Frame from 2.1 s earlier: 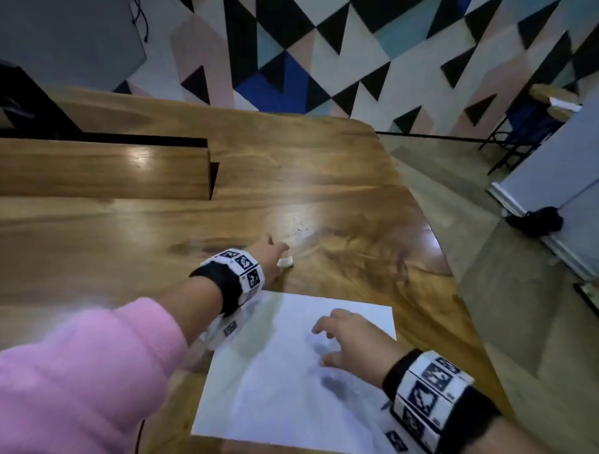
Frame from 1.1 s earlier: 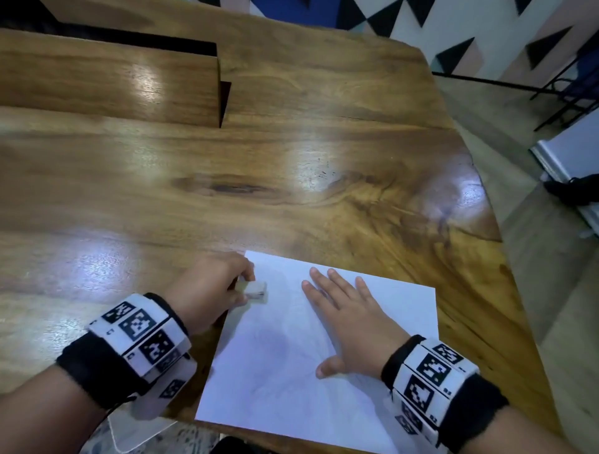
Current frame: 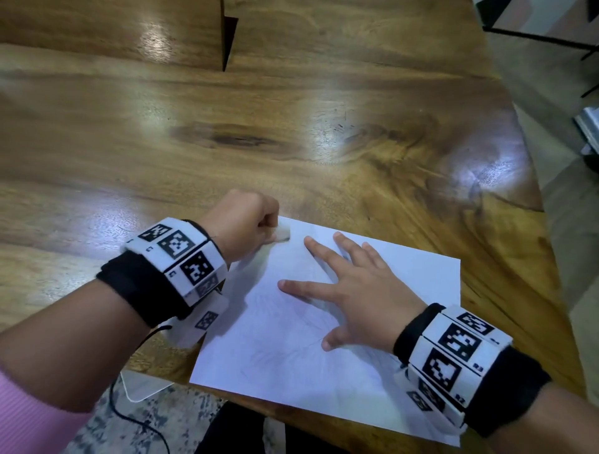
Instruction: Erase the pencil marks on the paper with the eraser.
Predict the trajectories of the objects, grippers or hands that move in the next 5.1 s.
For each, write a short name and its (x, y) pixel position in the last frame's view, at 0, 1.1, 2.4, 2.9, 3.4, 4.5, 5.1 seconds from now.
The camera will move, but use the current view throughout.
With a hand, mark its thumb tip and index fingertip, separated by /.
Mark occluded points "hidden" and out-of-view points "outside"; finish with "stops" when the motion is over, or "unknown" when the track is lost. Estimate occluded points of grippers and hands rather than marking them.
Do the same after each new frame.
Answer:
small white eraser: (280, 233) (280, 228) (250, 278) (255, 257) (261, 247) (278, 242) (276, 264)
left hand: (289, 235)/(271, 235) (292, 225)/(277, 221) (255, 275)/(255, 273) (266, 256)/(266, 249) (272, 246)/(267, 241) (286, 240)/(283, 230) (286, 259)/(276, 256)

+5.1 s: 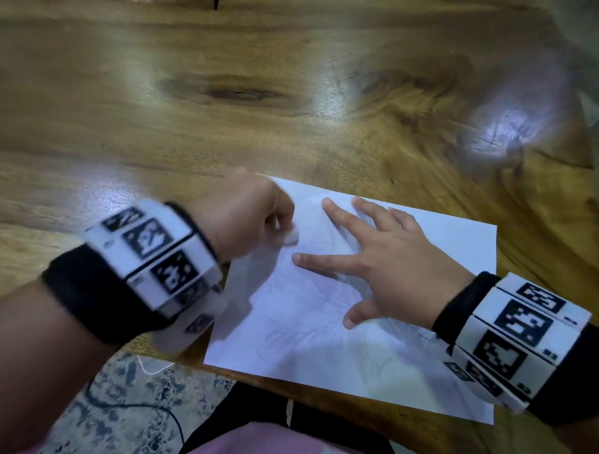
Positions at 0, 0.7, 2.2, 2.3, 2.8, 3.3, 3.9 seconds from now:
small white eraser: (288, 236) (280, 250) (311, 210) (310, 235) (302, 276) (312, 219) (311, 239)
left hand: (300, 229)/(288, 226) (283, 246)/(270, 255) (317, 203)/(313, 197) (317, 231)/(300, 231) (314, 272)/(299, 267) (320, 216)/(315, 212) (322, 238)/(310, 230)
right hand: (337, 321)/(290, 253) (335, 301)/(319, 208) (329, 290)/(323, 193) (328, 289)/(322, 193) (328, 288)/(322, 193) (328, 289)/(323, 192) (350, 293)/(338, 199)

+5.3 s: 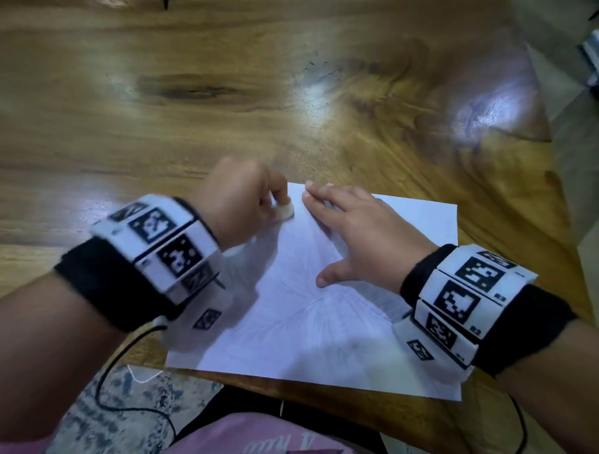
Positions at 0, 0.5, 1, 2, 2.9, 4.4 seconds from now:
small white eraser: (284, 212) (279, 250) (291, 221) (305, 223) (292, 214) (266, 241)
left hand: (295, 208)/(286, 213) (279, 249)/(273, 258) (292, 216)/(290, 217) (308, 219)/(301, 225) (302, 213)/(294, 214) (266, 238)/(258, 239)
right hand: (311, 284)/(297, 188) (311, 284)/(296, 188) (311, 284)/(297, 187) (332, 282)/(311, 191) (320, 287)/(308, 190) (312, 291)/(306, 189)

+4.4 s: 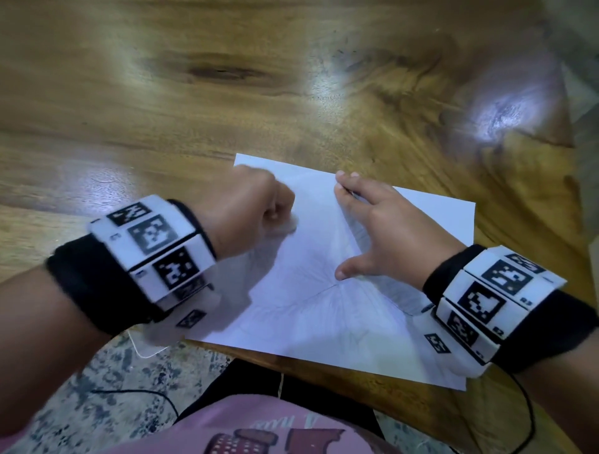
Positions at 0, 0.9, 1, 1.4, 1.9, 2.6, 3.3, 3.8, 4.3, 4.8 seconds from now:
small white eraser: (288, 225) (274, 243) (279, 212) (266, 219) (257, 220) (258, 228) (272, 186) (272, 190) (254, 230) (261, 221)
white paper sheet with pencil marks: (339, 265) (339, 265) (339, 265) (339, 265) (339, 265) (342, 267) (352, 224) stops
left hand: (288, 222)/(280, 222) (277, 236)/(270, 232) (286, 209)/(278, 206) (279, 221)/(260, 220) (268, 219)/(265, 208) (257, 229)/(263, 223) (284, 178)/(278, 172) (287, 183)/(276, 176) (263, 226)/(250, 228) (269, 220)/(257, 223)
right hand: (329, 276)/(329, 177) (324, 281)/(312, 187) (318, 282)/(296, 196) (315, 284)/(294, 197) (299, 284)/(289, 191) (322, 216)/(344, 182) (343, 171)/(348, 128) (300, 267)/(300, 170) stops

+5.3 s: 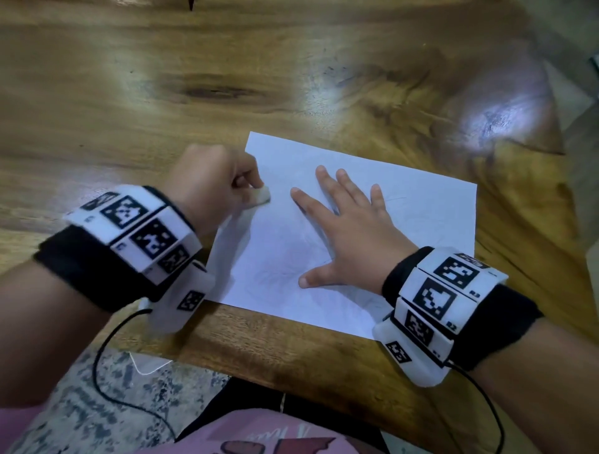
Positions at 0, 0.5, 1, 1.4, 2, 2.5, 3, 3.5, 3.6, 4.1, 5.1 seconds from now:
small white eraser: (259, 196) (262, 219) (271, 208) (257, 201) (254, 214) (251, 282) (261, 243) (283, 215) (278, 252) (287, 244) (294, 268)
left hand: (272, 195)/(259, 190) (271, 217)/(264, 211) (275, 202)/(270, 194) (269, 199)/(259, 193) (259, 208)/(254, 204) (269, 280)/(241, 281) (269, 238)/(258, 238) (291, 214)/(282, 209) (284, 247)/(274, 248) (280, 234)/(286, 232) (291, 261)/(283, 275)
right hand: (294, 283)/(292, 185) (297, 290)/(289, 186) (298, 293)/(289, 189) (299, 296)/(288, 188) (309, 250)/(263, 186) (317, 247)/(260, 182) (316, 248)/(259, 184) (317, 248)/(265, 188) (316, 247)/(260, 184) (316, 248)/(262, 186) (316, 243)/(268, 181)

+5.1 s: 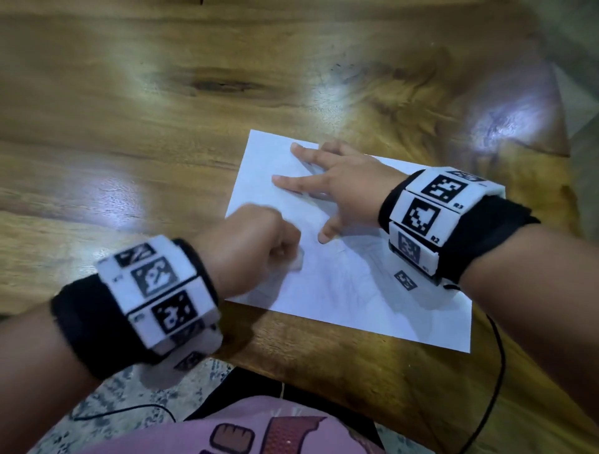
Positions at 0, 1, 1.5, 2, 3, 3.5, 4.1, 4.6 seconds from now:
small white eraser: (295, 260) (289, 214) (270, 280) (261, 289) (290, 249) (287, 278) (299, 259) (295, 278)
left hand: (292, 253)/(285, 266) (285, 210)/(285, 211) (271, 282)/(259, 276) (256, 285)/(257, 284) (300, 248)/(276, 246) (287, 277)/(270, 279) (310, 261)/(290, 261) (298, 276)/(280, 279)
right hand: (318, 237)/(272, 174) (333, 258)/(291, 182) stops

